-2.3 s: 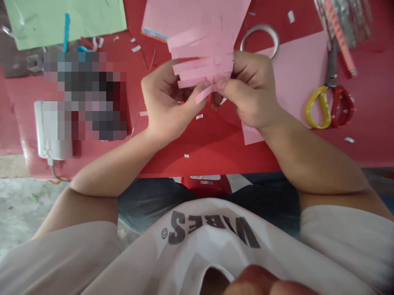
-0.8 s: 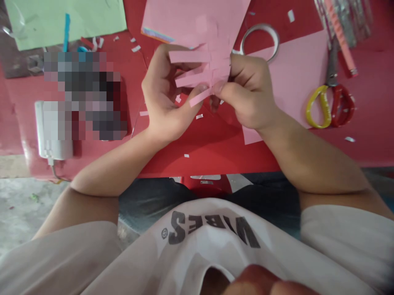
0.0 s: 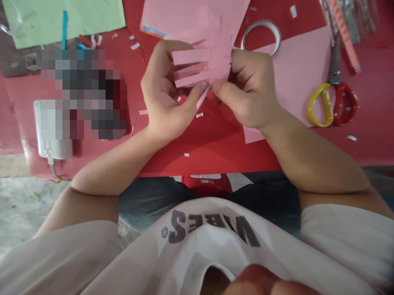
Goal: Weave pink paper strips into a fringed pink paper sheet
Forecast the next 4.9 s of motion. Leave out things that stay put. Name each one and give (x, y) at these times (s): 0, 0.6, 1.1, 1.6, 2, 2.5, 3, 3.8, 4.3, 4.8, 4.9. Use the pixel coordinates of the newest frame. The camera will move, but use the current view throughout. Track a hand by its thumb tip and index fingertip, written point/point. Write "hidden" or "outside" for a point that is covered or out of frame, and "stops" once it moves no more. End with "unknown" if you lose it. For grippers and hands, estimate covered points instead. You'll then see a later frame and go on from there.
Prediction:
left hand: (212, 94)/(195, 58) (212, 92)/(192, 59) (202, 94)/(196, 68) unknown
right hand: (213, 86)/(214, 96) (211, 87)/(218, 96) (212, 85)/(219, 97) (214, 79)/(217, 89) (219, 62)/(219, 74) (206, 78)/(220, 104) (204, 83)/(213, 105) (209, 80)/(207, 86) (214, 66)/(220, 70) (214, 62)/(224, 68) (214, 62)/(224, 69)

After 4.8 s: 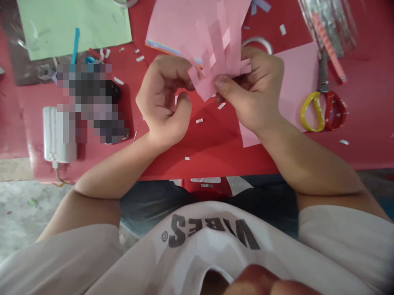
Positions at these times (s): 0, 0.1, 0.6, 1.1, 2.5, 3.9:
left hand: (201, 110)/(194, 80) (198, 101)/(189, 77) (196, 83)/(184, 69) (188, 77)/(180, 68) outside/(229, 249) (243, 228)/(237, 217)
right hand: (213, 76)/(221, 80) (212, 76)/(221, 81) (218, 71)/(225, 77) (217, 73)/(225, 76) (277, 292)/(287, 278) (262, 191)/(269, 195)

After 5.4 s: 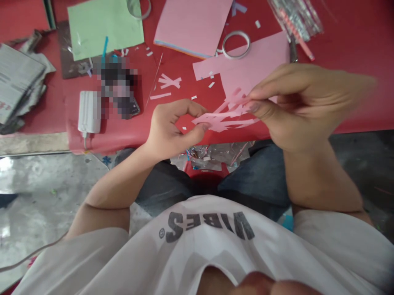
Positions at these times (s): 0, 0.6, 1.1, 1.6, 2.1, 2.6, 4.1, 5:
left hand: (206, 125)/(202, 125) (207, 123)/(204, 122) (212, 122)/(202, 123) (212, 115)/(200, 117) (207, 107)/(201, 115) (205, 106)/(204, 113) (210, 124)/(211, 117) (206, 112)/(206, 117)
right hand: (242, 109)/(251, 98) (232, 117)/(244, 108) (221, 121)/(226, 114) (223, 116)/(224, 110) (218, 122)/(231, 100) (221, 116)/(226, 107) (213, 124)/(227, 103) (212, 126)/(222, 85)

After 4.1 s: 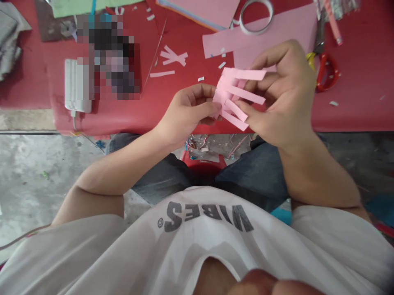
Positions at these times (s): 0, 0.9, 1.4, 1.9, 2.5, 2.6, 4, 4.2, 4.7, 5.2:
left hand: (221, 108)/(223, 100) (218, 93)/(217, 100) (219, 94)/(222, 102) (216, 90)/(222, 94) (216, 88)/(221, 94) (216, 89)/(221, 97) (214, 89)/(223, 96) (214, 89)/(223, 98) (191, 72)/(202, 75) (196, 80)/(207, 77)
right hand: (225, 108)/(247, 82) (223, 112)/(244, 57) (227, 104)/(240, 81) (228, 109)/(259, 51) (224, 112)/(246, 62) (224, 112)/(241, 64) (226, 110)/(232, 71) (224, 111)/(231, 72) (231, 99)/(229, 106) (214, 102)/(215, 107)

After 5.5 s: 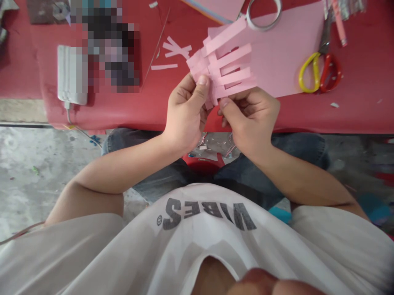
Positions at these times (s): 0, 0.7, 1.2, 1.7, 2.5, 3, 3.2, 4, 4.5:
roll of white tape: (263, 11) (263, 11) (263, 8) outside (236, 60) stops
left hand: (208, 74)/(219, 76) (208, 73)/(218, 72) (202, 88)/(203, 77) unknown
right hand: (220, 97)/(222, 106) (214, 107)/(221, 113) (261, 37)/(266, 28) (266, 14)/(274, 10) (230, 73)/(228, 70) (224, 91)/(226, 79) (226, 94)/(224, 89) (226, 113)/(224, 117) (242, 90)/(242, 93)

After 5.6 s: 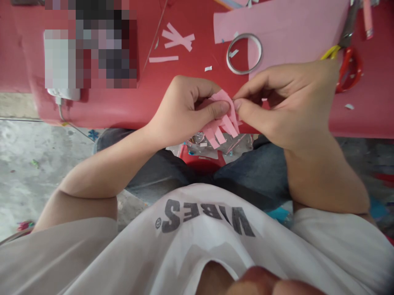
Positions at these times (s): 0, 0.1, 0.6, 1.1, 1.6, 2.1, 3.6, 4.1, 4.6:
left hand: (235, 104)/(228, 112) (235, 103)/(229, 112) (233, 106)/(211, 119) (227, 97)/(198, 113) (233, 81)/(225, 102) (224, 81)/(223, 81) unknown
right hand: (237, 103)/(235, 105) (237, 104)/(236, 108) (234, 105)/(234, 111) (242, 96)/(230, 102) (259, 87)/(246, 73) (253, 80)/(248, 91) (231, 92)/(239, 90) (233, 88)/(240, 91) (249, 78)/(249, 67)

